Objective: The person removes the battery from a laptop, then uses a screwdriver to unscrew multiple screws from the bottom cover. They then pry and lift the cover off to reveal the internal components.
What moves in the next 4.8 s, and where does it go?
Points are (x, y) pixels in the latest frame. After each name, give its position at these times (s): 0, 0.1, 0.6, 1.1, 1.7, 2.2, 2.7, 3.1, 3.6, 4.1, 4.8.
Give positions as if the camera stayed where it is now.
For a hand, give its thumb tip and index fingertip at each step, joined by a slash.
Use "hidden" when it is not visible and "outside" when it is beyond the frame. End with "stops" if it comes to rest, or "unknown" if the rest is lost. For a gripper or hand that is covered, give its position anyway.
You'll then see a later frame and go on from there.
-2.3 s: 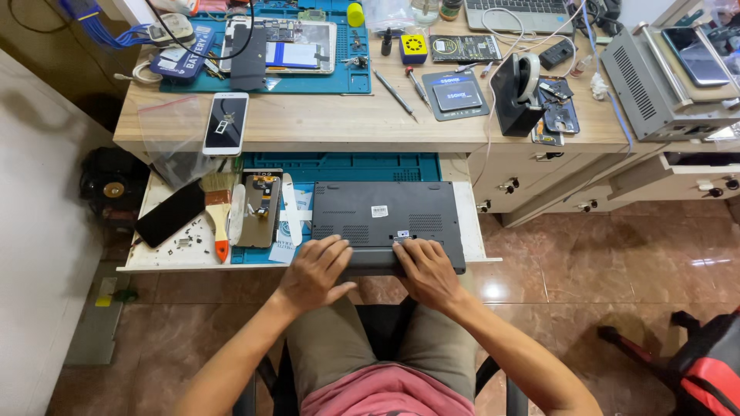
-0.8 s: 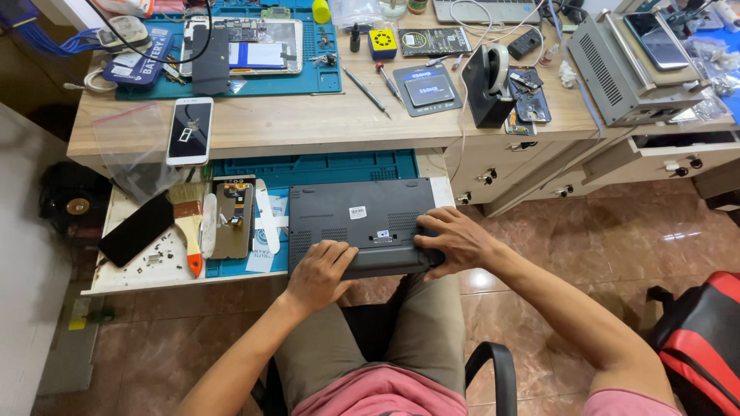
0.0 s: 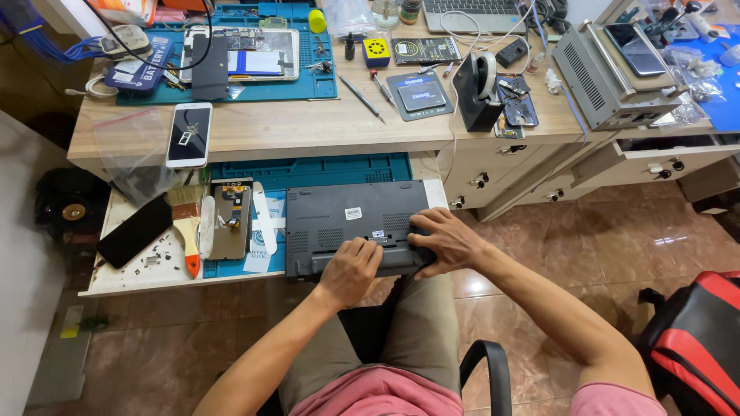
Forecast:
long black laptop battery: (372, 262) (372, 264) (369, 289) (287, 140) (285, 125) stops
small screwdriver with red cap: (383, 88) (383, 88) (383, 88) (383, 88) (383, 88) (383, 88) (383, 88) (377, 81) (441, 106) (456, 202) (450, 204)
left hand: (382, 277)/(378, 249) (384, 276)/(380, 250) (387, 283)/(383, 275) (301, 135)/(297, 130) (320, 134)/(300, 112) (327, 165)/(309, 132) (314, 251)/(307, 233) (316, 241)/(311, 225) (331, 242)/(326, 230) (420, 258)/(416, 226) (420, 257)/(417, 226)
right hand: (416, 279)/(410, 238) (416, 280)/(409, 239) (425, 275)/(412, 241) (413, 295)/(405, 242) (407, 280)/(404, 238) (410, 282)/(405, 237) (391, 129)/(394, 117) (390, 98)/(388, 96) (435, 118)/(460, 75) (450, 212)/(459, 202) (444, 214)/(447, 203)

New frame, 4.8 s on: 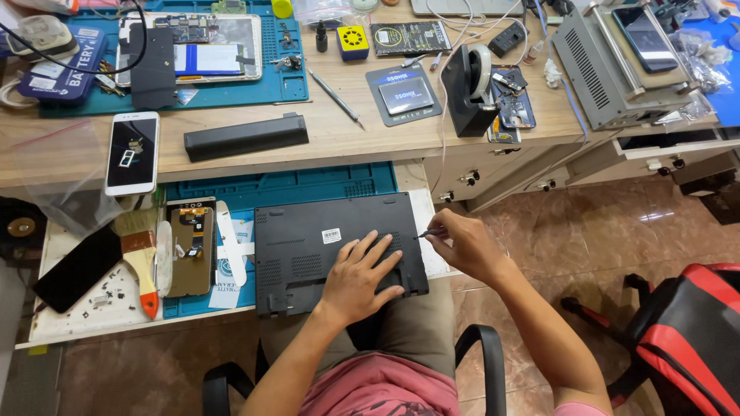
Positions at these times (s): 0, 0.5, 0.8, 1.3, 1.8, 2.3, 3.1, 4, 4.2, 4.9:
small screwdriver with red cap: (437, 232) (423, 228) (421, 230) (430, 237) (432, 233) (431, 231) (424, 228) (426, 226) (428, 227) (430, 236)
right hand: (430, 239)/(433, 228) (419, 229)/(410, 222) (420, 229)/(405, 223) (428, 238)/(428, 238) (430, 232)/(438, 230) (430, 234)/(432, 231) (424, 231)/(412, 222) (424, 228)/(420, 217) (419, 229)/(424, 216) (430, 237)/(420, 227)

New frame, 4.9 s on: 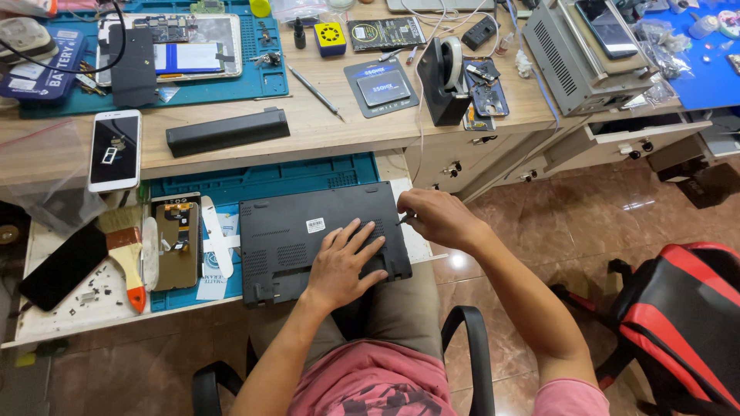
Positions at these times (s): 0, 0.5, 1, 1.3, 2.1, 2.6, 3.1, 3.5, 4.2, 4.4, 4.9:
small screwdriver with red cap: (408, 217) (429, 250) (429, 270) (426, 274) (420, 271) (422, 270) (422, 270) (422, 270) (422, 270) (423, 270) (425, 256)
left hand: (387, 273)/(382, 239) (386, 274)/(378, 238) (386, 274)/(379, 239) (387, 274)/(379, 240) (380, 265)/(381, 238) (378, 265)/(373, 225) (378, 265)/(372, 226) (377, 264)/(372, 225) (377, 264)/(371, 225) (378, 264)/(372, 225) (358, 253)/(367, 223)
right hand: (410, 221)/(400, 211) (426, 255)/(427, 250) (429, 273)/(433, 269) (425, 276)/(426, 273) (418, 277)/(410, 261) (419, 276)/(414, 259) (419, 270)/(419, 259) (417, 279)/(416, 259) (423, 276)/(419, 260) (421, 275)/(420, 264) (426, 262)/(428, 254)

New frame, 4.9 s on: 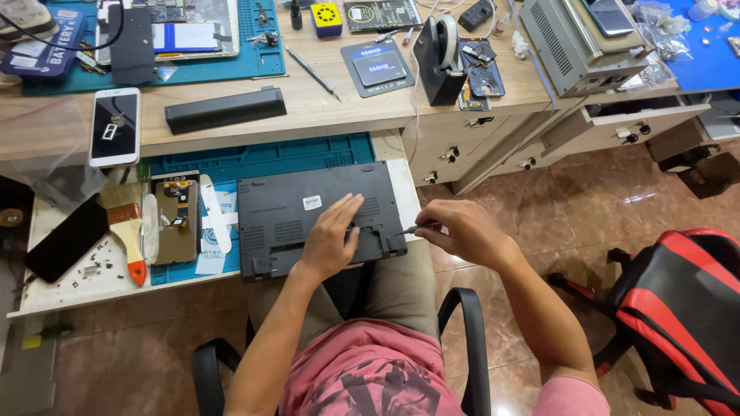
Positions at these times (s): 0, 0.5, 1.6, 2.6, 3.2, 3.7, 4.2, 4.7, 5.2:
small screwdriver with red cap: (420, 228) (363, 217) (331, 216) (337, 213) (335, 214) (335, 213) (335, 212) (338, 211) (353, 205)
left hand: (355, 228)/(363, 199) (297, 228)/(293, 213) stops
right hand: (420, 234)/(422, 226) (359, 220)/(360, 215) (337, 216)/(323, 209) (340, 212)/(335, 204) (338, 214)/(325, 203) (343, 208)/(334, 199) (338, 208)/(332, 200) (340, 215)/(335, 203) (355, 209)/(351, 206)

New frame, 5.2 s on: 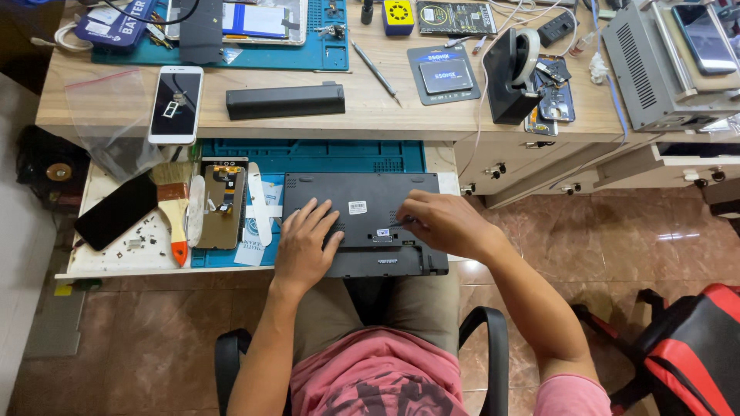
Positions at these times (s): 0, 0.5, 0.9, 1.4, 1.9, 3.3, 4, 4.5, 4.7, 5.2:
small screwdriver with red cap: (406, 221) (458, 174) (454, 168) (451, 165) stops
right hand: (408, 226)/(404, 222) (457, 179)/(457, 171) (457, 168)/(456, 167) (455, 165)/(458, 162) (449, 167)/(455, 164) (440, 169)/(447, 153) (457, 164)/(449, 156) (456, 163)/(446, 149) (448, 160)/(447, 145) (446, 157)/(446, 146)

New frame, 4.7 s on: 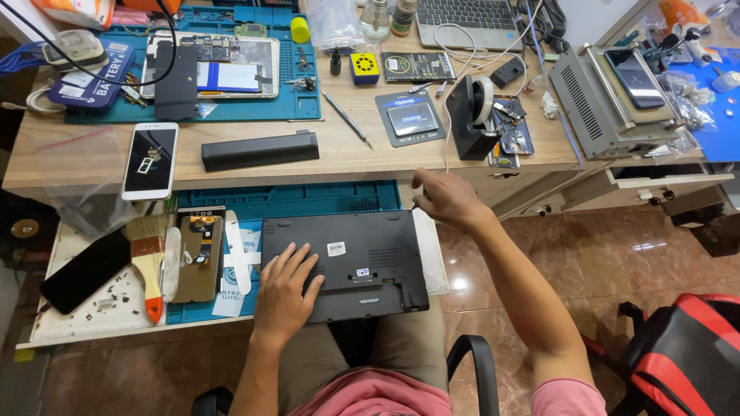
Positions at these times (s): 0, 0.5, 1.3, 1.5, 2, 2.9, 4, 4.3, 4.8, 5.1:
small screwdriver with red cap: (420, 201) (419, 202) (418, 203) (419, 203) (422, 203) (368, 208) (352, 206) stops
right hand: (418, 200)/(417, 186) (416, 197)/(415, 186) (415, 195)/(418, 185) (413, 202)/(417, 184) (425, 206)/(425, 199) (368, 212)/(368, 207) (353, 206)/(350, 201) (356, 206)/(352, 197) (356, 203)/(362, 200) (354, 204)/(355, 202)

